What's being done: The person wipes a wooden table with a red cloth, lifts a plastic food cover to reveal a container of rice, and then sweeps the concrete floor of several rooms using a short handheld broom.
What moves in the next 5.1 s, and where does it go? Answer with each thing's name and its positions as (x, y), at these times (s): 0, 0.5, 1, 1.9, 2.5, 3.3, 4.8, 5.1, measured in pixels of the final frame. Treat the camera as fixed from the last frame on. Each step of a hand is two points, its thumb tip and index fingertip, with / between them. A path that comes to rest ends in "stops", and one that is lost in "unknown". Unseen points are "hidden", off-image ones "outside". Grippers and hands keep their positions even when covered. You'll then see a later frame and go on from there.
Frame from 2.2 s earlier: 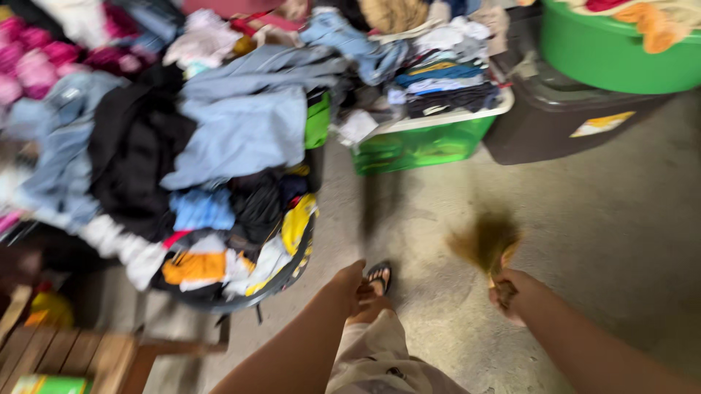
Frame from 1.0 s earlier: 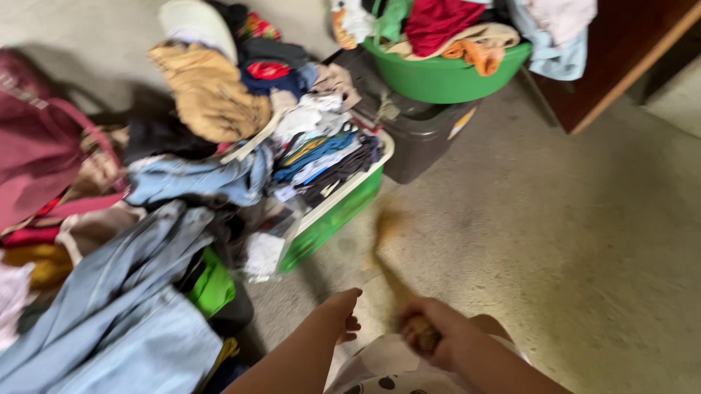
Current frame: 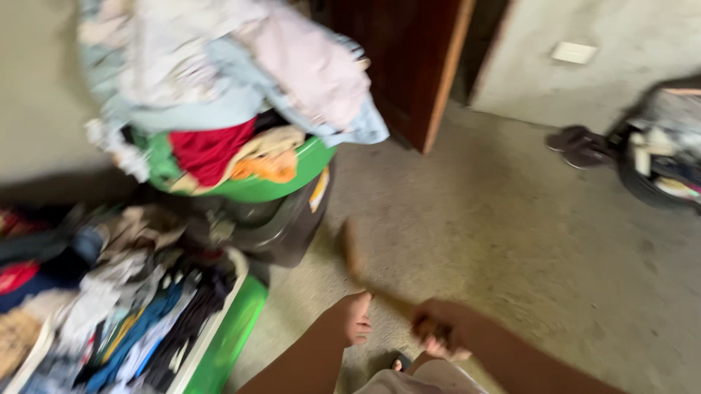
short straw broom: (361, 279) (468, 264) (477, 324) (408, 301) outside outside outside outside
left hand: (371, 292)/(364, 309) (391, 280)/(379, 293) (419, 285)/(403, 290) (384, 312)/(371, 315) (423, 383)/(406, 384) outside outside outside
right hand: (412, 320)/(419, 328) (486, 310)/(485, 313) outside (390, 366)/(384, 367) outside outside outside outside

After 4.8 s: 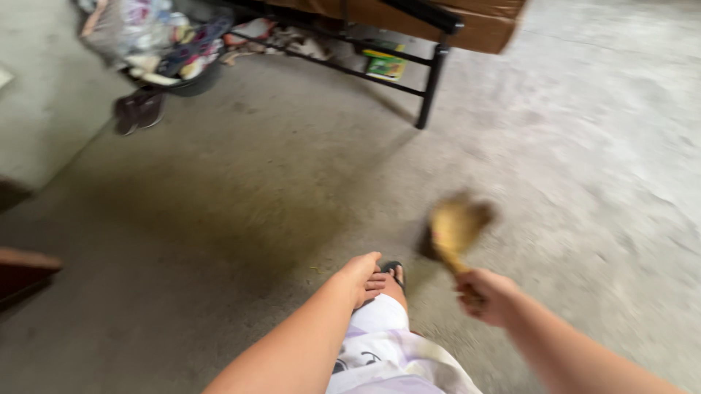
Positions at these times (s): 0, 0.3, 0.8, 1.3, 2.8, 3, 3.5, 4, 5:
short straw broom: (451, 247) (326, 209) (512, 198) (353, 171) (433, 94) (390, 106) (261, 102) (309, 76) (243, 56)
left hand: (380, 255)/(384, 271) (382, 232)/(386, 250) (405, 194)/(400, 218) (401, 181)/(398, 204) (394, 124)/(400, 138) (345, 135)/(354, 147) (294, 106)/(309, 119) (268, 125)/(284, 138) (211, 79)/(231, 91)
right hand: (458, 282)/(467, 285) (391, 239)/(393, 244) (512, 214)/(515, 218) (426, 182)/(424, 184) (461, 99)/(468, 109) (406, 110)/(413, 116) (316, 97)/(322, 107) (317, 74)/(323, 81) (252, 53)/(259, 58)

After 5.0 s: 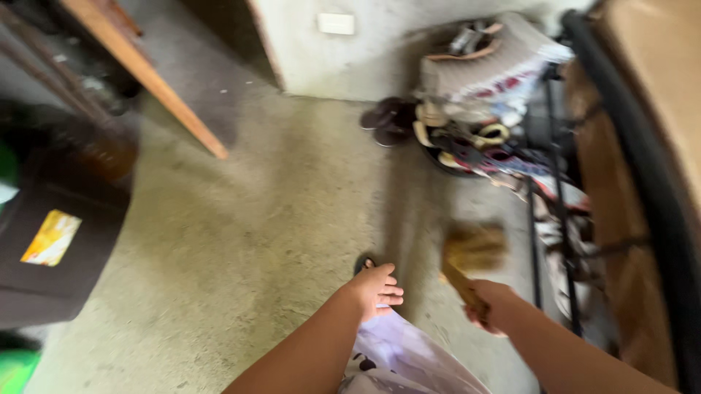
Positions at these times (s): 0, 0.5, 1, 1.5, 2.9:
short straw broom: (460, 271) (405, 176) (325, 161) (345, 160) (417, 291)
left hand: (392, 266)/(398, 283) (397, 194)/(404, 216) (315, 198)/(328, 209) (349, 208)/(364, 201) (428, 305)/(436, 308)
right hand: (469, 284)/(466, 296) (440, 208)/(441, 223) (354, 153)/(360, 163) (366, 169)/(386, 171) (411, 249)/(419, 249)

